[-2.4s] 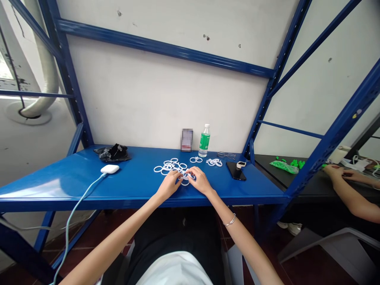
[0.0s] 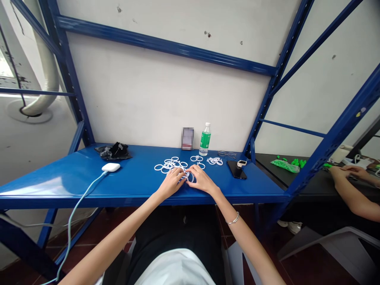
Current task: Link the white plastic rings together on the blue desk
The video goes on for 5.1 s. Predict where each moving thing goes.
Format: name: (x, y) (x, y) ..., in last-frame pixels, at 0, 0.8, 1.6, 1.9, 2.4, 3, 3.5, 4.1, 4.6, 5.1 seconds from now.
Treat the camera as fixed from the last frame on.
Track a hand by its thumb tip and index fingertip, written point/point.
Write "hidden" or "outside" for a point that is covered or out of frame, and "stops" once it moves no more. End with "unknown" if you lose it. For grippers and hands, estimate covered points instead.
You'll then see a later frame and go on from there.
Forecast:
white plastic ring: (201, 166) (201, 166) (201, 166) (201, 166) (201, 166) (200, 166) (196, 171) (186, 172) (187, 175) (187, 176)
left hand: (186, 178)/(187, 175) (186, 179)/(187, 176) (184, 176)/(185, 174) (184, 176)/(185, 175) (182, 175)/(183, 178) (178, 171)/(177, 173) (181, 173)/(181, 170) (181, 173)/(183, 170) (182, 174)/(182, 174) (183, 175)/(182, 176)
right hand: (187, 181)/(184, 173) (195, 183)/(190, 174) (188, 181)/(184, 172) (185, 181)/(185, 173) (185, 181)/(186, 175) (195, 172)/(197, 164) (195, 174)/(196, 176) (185, 179)/(186, 180) (184, 181)/(184, 172) (183, 181)/(182, 172)

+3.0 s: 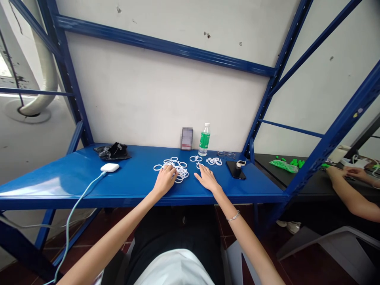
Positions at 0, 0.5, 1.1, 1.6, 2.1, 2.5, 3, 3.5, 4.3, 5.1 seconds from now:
white plastic ring: (199, 166) (195, 171) (186, 172) (187, 175) stops
left hand: (177, 171)/(177, 174) (180, 174)/(180, 170) (181, 174)/(182, 170) (182, 175)/(182, 175) (183, 175)/(182, 177) stops
right hand: (195, 173)/(197, 165) (195, 174)/(196, 176) (185, 179)/(185, 181) (183, 181)/(184, 172) (182, 182)/(182, 173) (183, 182)/(182, 174) (183, 183)/(183, 176) (182, 182)/(182, 175) stops

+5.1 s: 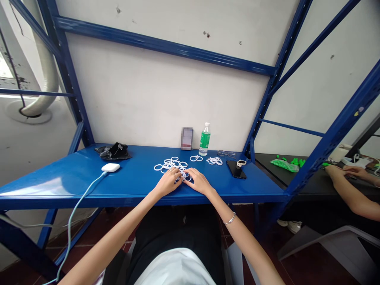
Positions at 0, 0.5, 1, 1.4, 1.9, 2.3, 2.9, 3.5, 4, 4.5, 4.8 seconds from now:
white plastic ring: (193, 158) (193, 158) (193, 158) (193, 158) (195, 166) (195, 169) (195, 169) (194, 171) (187, 172) (183, 175) (183, 174)
white plastic ring: (199, 159) (199, 159) (199, 159) (199, 159) (199, 162) (199, 169) stops
small bunch of white plastic rings: (214, 162) (214, 162) (214, 162) (214, 162) (214, 162) (213, 161) (221, 173) stops
left hand: (183, 177)/(182, 179) (182, 174)/(182, 176) (175, 170)/(175, 171) (175, 170)/(175, 171) (175, 171)/(175, 172) (174, 171)/(175, 171) (174, 171)/(175, 171) (177, 172)/(179, 171) (185, 178)/(187, 168) stops
right hand: (184, 180)/(182, 172) (184, 178)/(182, 171) (188, 176)/(188, 171) (191, 162)/(192, 157) (195, 158)/(197, 162) (206, 159)/(207, 156) (205, 168)/(204, 163) (200, 172)/(197, 173) (190, 174)/(185, 172) (186, 177)/(181, 174) (185, 178)/(184, 175)

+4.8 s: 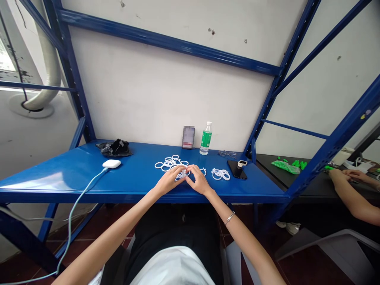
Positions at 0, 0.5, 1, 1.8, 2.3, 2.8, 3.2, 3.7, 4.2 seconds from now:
white plastic ring: (202, 171) (202, 171) (202, 171) (202, 171) (202, 171) (202, 171) (199, 171) (196, 171) (194, 171)
left hand: (186, 177)/(187, 168) (186, 178)/(189, 169) (185, 174)/(185, 172) (182, 171)/(182, 174) (181, 172)/(181, 176) (182, 172)/(181, 176) (177, 167)/(176, 170) (176, 168)/(175, 169) (179, 169)/(179, 169)
right hand: (186, 177)/(185, 174) (185, 177)/(185, 179) (186, 175)/(186, 169) (184, 177)/(183, 167) (183, 177)/(183, 168) (184, 176)/(183, 167) (198, 172)/(195, 163) (200, 175)/(192, 168) (197, 174)/(190, 168)

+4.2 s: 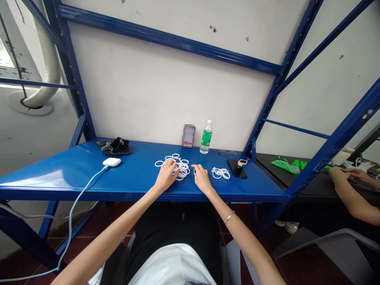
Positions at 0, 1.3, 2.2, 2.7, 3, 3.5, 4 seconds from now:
white plastic ring: (195, 169) (186, 170) (189, 170) (187, 170) (187, 170) (187, 171) hidden
left hand: (179, 168)/(179, 168) (182, 171)/(185, 171) (182, 169)/(185, 166) (182, 170)/(182, 172) (182, 170)/(182, 173) (181, 171)/(181, 175) (179, 166)/(178, 169)
right hand: (197, 173)/(190, 167) (184, 175)/(185, 173) (187, 176)/(186, 167) (185, 174)/(184, 164) (184, 174)/(183, 166) (184, 175)/(183, 167) (194, 167)/(196, 162)

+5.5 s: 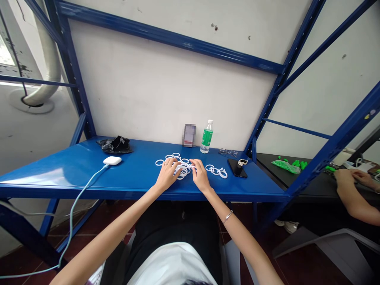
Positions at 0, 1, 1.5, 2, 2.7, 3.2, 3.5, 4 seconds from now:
white plastic ring: (210, 168) (210, 168) (210, 168) (210, 168) (210, 168) (209, 167) (202, 166) (188, 164)
left hand: (181, 168)/(181, 164) (183, 169)/(184, 169) (181, 168)/(182, 171) (182, 169)/(182, 173) (177, 165)/(177, 166) (177, 165)/(176, 166) (177, 166)/(176, 165) (183, 169)/(185, 164)
right hand: (194, 167)/(188, 160) (185, 171)/(185, 162) (183, 173)/(184, 164) (184, 173)/(184, 166) (193, 167)/(196, 161) (195, 171)/(197, 164) (198, 172)/(195, 164) (194, 169)/(187, 159)

